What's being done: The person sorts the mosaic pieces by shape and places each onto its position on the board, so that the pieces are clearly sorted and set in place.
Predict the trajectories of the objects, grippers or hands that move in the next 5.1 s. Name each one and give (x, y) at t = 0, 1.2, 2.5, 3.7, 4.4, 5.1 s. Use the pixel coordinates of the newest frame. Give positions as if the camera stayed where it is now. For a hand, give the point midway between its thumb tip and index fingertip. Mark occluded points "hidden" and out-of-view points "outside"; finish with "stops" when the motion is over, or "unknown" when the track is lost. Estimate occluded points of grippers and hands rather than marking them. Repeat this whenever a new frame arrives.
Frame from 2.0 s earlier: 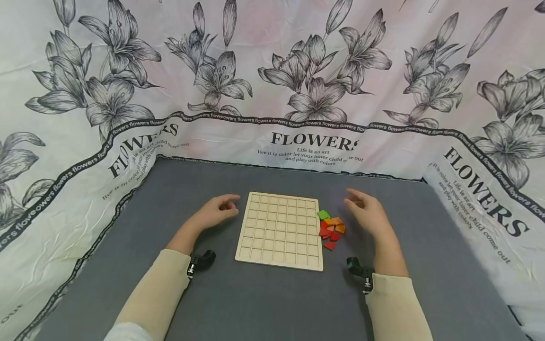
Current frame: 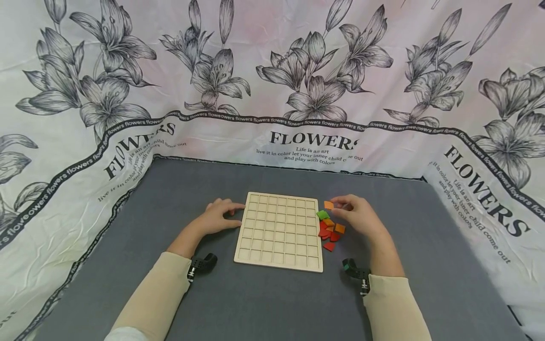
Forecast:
pale orange square tile: (329, 205) (310, 220) stops
orange square tile: (340, 228) hidden hidden (340, 227) (327, 205) (304, 211)
right hand: (335, 206) (316, 219) (320, 214) (345, 229) (334, 208) (310, 212)

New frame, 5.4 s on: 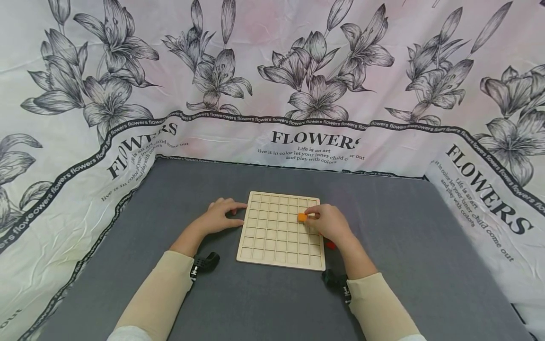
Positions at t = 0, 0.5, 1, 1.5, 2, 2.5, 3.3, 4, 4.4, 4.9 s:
orange square tile: (332, 220) (332, 220) (332, 220) (332, 220) (332, 220) (333, 221) (334, 215) (306, 203) (293, 210) (292, 218)
right hand: (308, 217) (308, 217) (310, 213) (331, 199) (341, 214) (339, 218) (339, 215) (312, 205) (299, 211) (298, 217)

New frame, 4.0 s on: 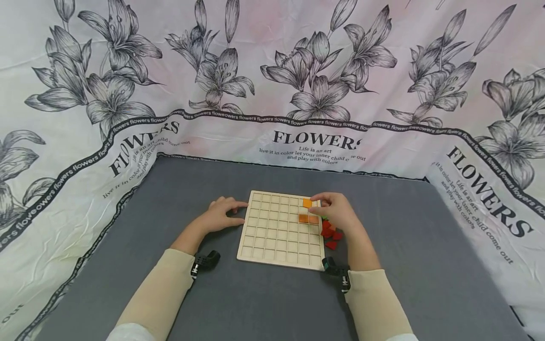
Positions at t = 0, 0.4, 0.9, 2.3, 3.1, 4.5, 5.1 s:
orange square tile: (307, 203) (294, 210) (292, 217) stops
green square tile: (325, 214) (325, 214) (325, 214) (325, 214) (325, 213) (306, 196) (285, 210)
right hand: (313, 205) (299, 211) (298, 217) (322, 197) (330, 211) (311, 197) (290, 210)

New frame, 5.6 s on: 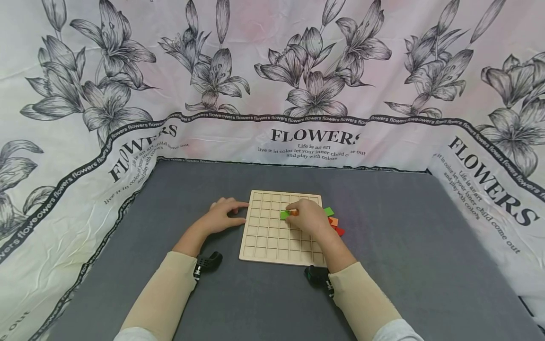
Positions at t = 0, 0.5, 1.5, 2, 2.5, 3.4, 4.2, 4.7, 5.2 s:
green square tile: (329, 211) (329, 211) (329, 211) (329, 211) (328, 211) (326, 195) (291, 196) (278, 206) (275, 213)
right hand: (289, 214) (290, 212) (330, 193) (336, 203) (334, 209) (333, 195) (299, 196) (285, 206) (281, 213)

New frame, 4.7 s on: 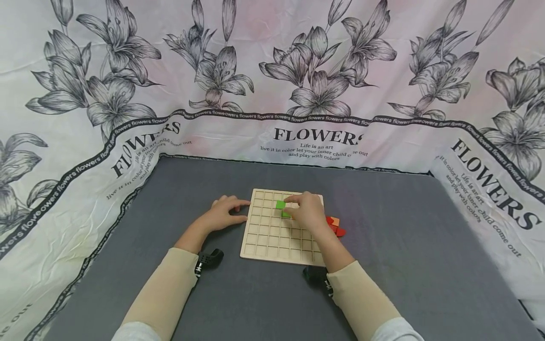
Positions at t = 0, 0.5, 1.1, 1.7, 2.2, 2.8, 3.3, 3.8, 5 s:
pale orange square tile: (336, 222) (336, 222) (336, 222) (336, 222) (336, 222) (336, 222) (335, 221) (333, 218) (336, 202)
right hand: (287, 205) (283, 212) (283, 214) (292, 203) (318, 196) (339, 209) (340, 219) (340, 219) (342, 204)

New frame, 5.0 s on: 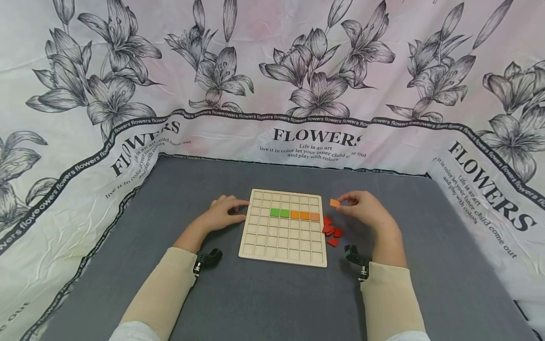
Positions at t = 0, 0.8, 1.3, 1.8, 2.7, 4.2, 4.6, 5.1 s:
pale orange square tile: (335, 203) (310, 197) (285, 197) (268, 204) (263, 212) stops
right hand: (340, 205) (316, 199) (291, 199) (274, 205) (268, 211) (333, 220) (331, 218) (330, 216)

